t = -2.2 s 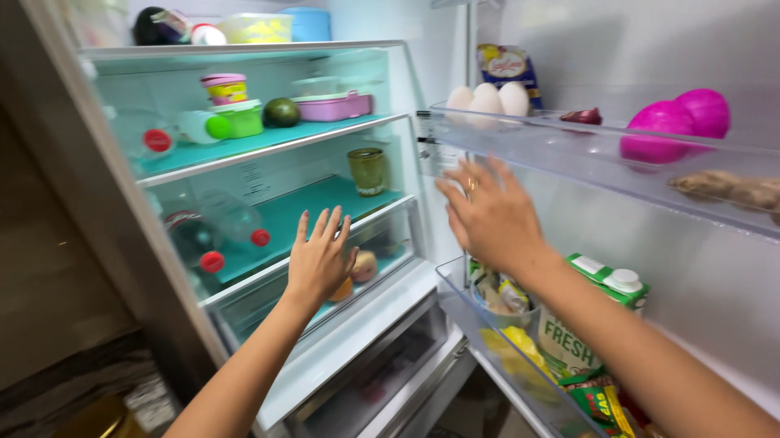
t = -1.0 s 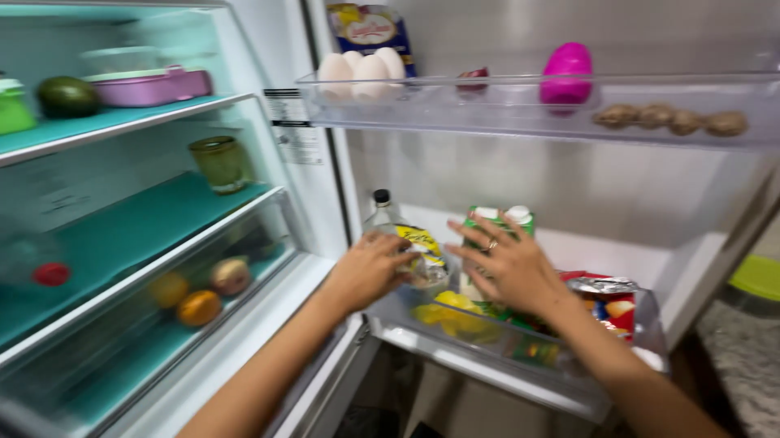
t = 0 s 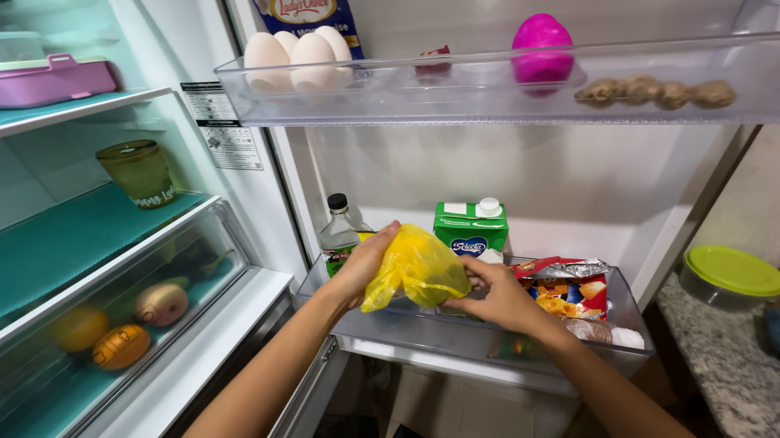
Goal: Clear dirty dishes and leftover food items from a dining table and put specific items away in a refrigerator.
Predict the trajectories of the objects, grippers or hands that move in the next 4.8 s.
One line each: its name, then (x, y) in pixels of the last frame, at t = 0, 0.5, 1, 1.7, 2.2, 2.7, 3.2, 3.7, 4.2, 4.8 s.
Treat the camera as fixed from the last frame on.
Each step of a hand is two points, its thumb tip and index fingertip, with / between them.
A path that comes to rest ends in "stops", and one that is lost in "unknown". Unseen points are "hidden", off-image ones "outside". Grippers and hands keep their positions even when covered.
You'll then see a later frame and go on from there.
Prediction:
yellow plastic bag: (414, 268) (408, 264) (413, 268) (432, 278) (436, 277) (437, 276) (437, 281) (451, 275) (445, 276) (443, 279)
left hand: (396, 222)/(413, 233) (401, 253)/(404, 250) (408, 250)/(409, 243) (431, 275)/(427, 247) (422, 286)/(426, 263) (420, 291)/(411, 254) (401, 278)/(413, 258) (434, 296)/(433, 253) (417, 264)/(425, 257) (420, 286)/(413, 261)
right hand: (447, 308)/(438, 272) (459, 275)/(450, 250) (456, 273)/(448, 276) (447, 282)/(441, 259) (447, 289)/(450, 263) (444, 290)/(446, 252) (441, 292)/(440, 273) (452, 289)/(454, 256) (449, 306)/(432, 281) (442, 303)/(442, 256)

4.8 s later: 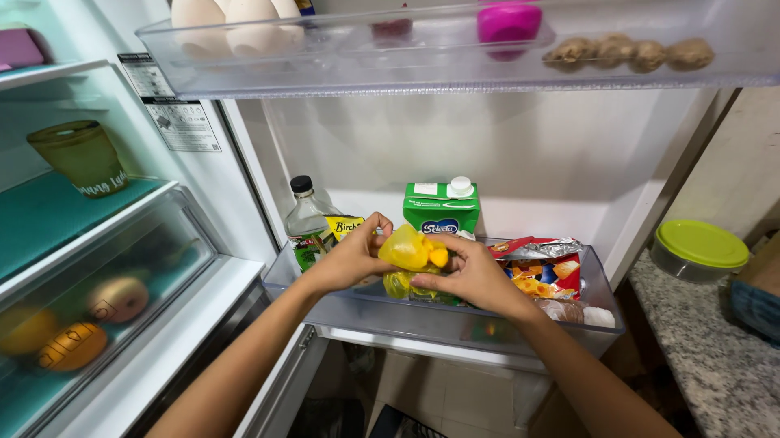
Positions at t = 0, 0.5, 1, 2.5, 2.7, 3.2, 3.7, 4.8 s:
yellow plastic bag: (412, 258) (420, 267) (409, 287) (430, 410) (430, 410) (430, 410) hidden hidden
small clear lidded food tub: hidden hidden hidden outside outside outside outside (3, 379)
left hand: (397, 267)/(390, 242) (405, 279)/(411, 258) (403, 289)/(401, 268) outside outside outside outside outside
right hand: (419, 283)/(418, 236) (429, 275)/(421, 250) (420, 285)/(432, 272) (394, 309)/(392, 293) (397, 298)/(396, 282) (221, 424)/(198, 415) outside (81, 309)/(66, 328)

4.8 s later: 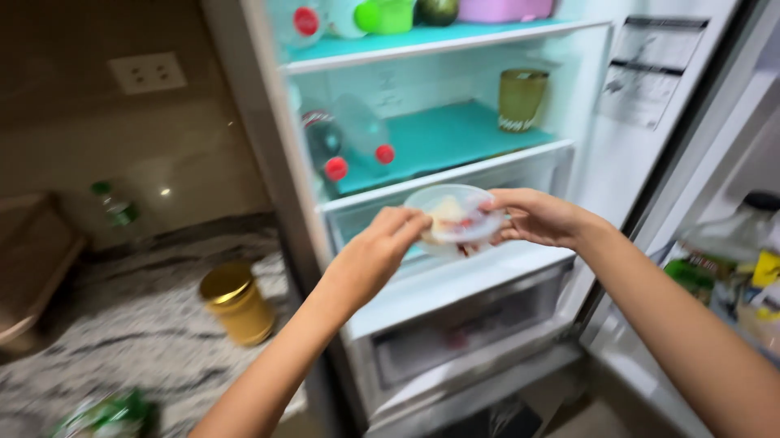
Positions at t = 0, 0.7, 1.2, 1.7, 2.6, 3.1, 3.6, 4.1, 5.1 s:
small clear lidded food tub: (455, 219) (432, 133) (418, 119) stops
yellow jar with gold lid: (238, 304) (238, 304) (238, 304) (238, 304) (258, 295) (256, 326) (223, 332) (245, 349) (460, 307)
left hand: (402, 247)/(425, 221) (414, 152)/(428, 129) (419, 164)/(421, 153) (411, 245)/(413, 230) (280, 282)/(214, 258) (269, 317)/(228, 286) (238, 320)/(198, 285) (251, 333)/(232, 288) (478, 303)/(441, 232)
right hand: (486, 202)/(465, 208) (439, 140)/(451, 129) (428, 145)/(423, 125) (387, 192)/(387, 189) (293, 339)/(289, 286) (274, 349)/(283, 283) (221, 369)/(220, 299) (239, 380)/(240, 302) (449, 333)/(439, 262)

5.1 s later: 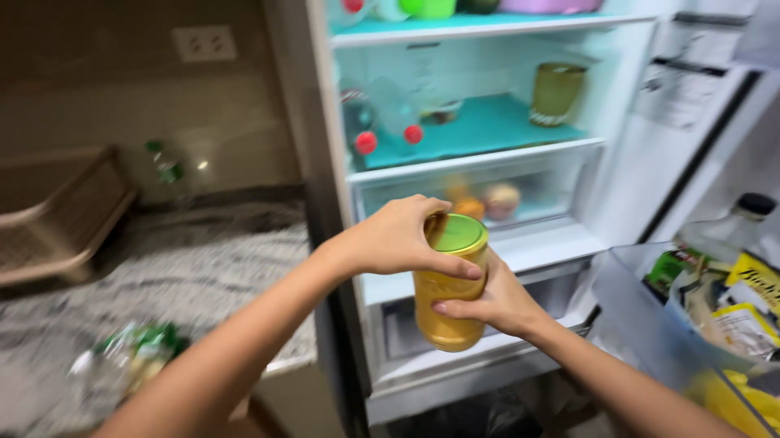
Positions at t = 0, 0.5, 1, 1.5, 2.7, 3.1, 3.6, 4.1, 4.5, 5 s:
yellow jar with gold lid: (451, 282) (534, 128) (516, 101) (509, 88) (519, 70) stops
bread in clear and green wrapper: (132, 356) (132, 356) (132, 356) (132, 356) (132, 356) (132, 356) (132, 356) (132, 356) (132, 356) (182, 349)
left hand: (468, 279)/(446, 213) (526, 134)/(495, 113) (497, 144)/(479, 122) (500, 123)/(473, 113) (485, 126)/(502, 113) (486, 151)/(505, 138) (470, 193)/(462, 195) (290, 321)/(294, 295) (168, 383)/(158, 317) (168, 361)/(164, 355)
right hand: (440, 308)/(440, 243) (507, 148)/(531, 102) (491, 111)/(518, 87) (517, 91)/(527, 87) (535, 109)/(582, 78) (535, 130)/(560, 108) (480, 170)/(478, 170) (311, 308)/(318, 303) (215, 378)/(217, 373) (248, 374)/(237, 341)

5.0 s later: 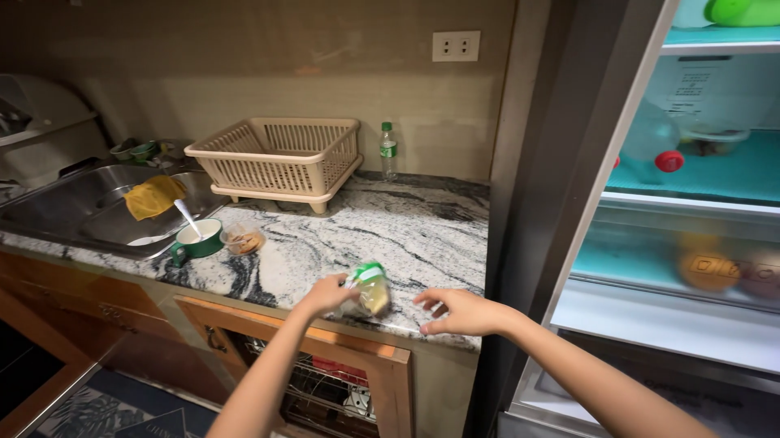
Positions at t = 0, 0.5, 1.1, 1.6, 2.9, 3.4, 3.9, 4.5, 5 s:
bread in clear and green wrapper: (368, 290) (485, 319) (744, 315) outside outside stops
left hand: (358, 294)/(354, 288) (457, 290)/(459, 306) (715, 271)/(633, 228) outside/(753, 162) outside outside outside outside outside/(498, 370)
right hand: (422, 331)/(415, 301) (509, 345)/(482, 288) (771, 335)/(755, 290) outside outside outside outside outside outside

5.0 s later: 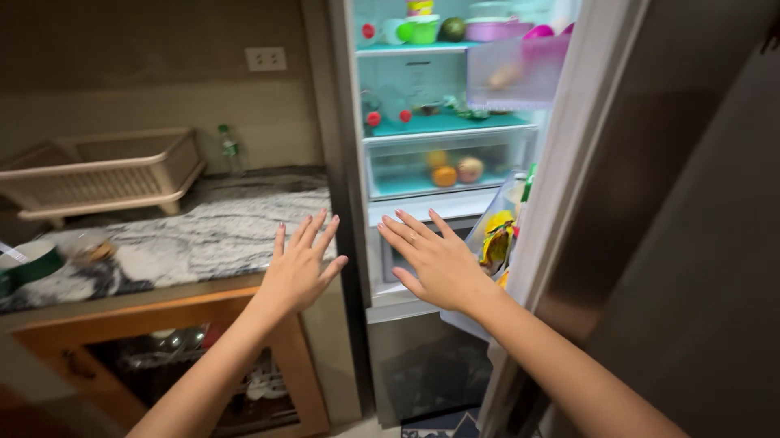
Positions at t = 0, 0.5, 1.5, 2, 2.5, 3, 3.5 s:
dirty clear plastic tub with brown residue: (94, 253) (94, 253) (94, 253) (94, 253) (101, 257) (100, 243) (7, 218)
left hand: (344, 262)/(334, 218) (277, 266)/(268, 226) (81, 293)/(69, 266) (43, 286)/(36, 270) (41, 280)/(39, 265) (2, 272)/outside outside
right hand: (397, 273)/(383, 224) (332, 271)/(311, 234) (126, 270)/(113, 250) (100, 270)/(91, 231) (108, 280)/(88, 239) (102, 263)/(89, 217) (4, 244)/(9, 189)

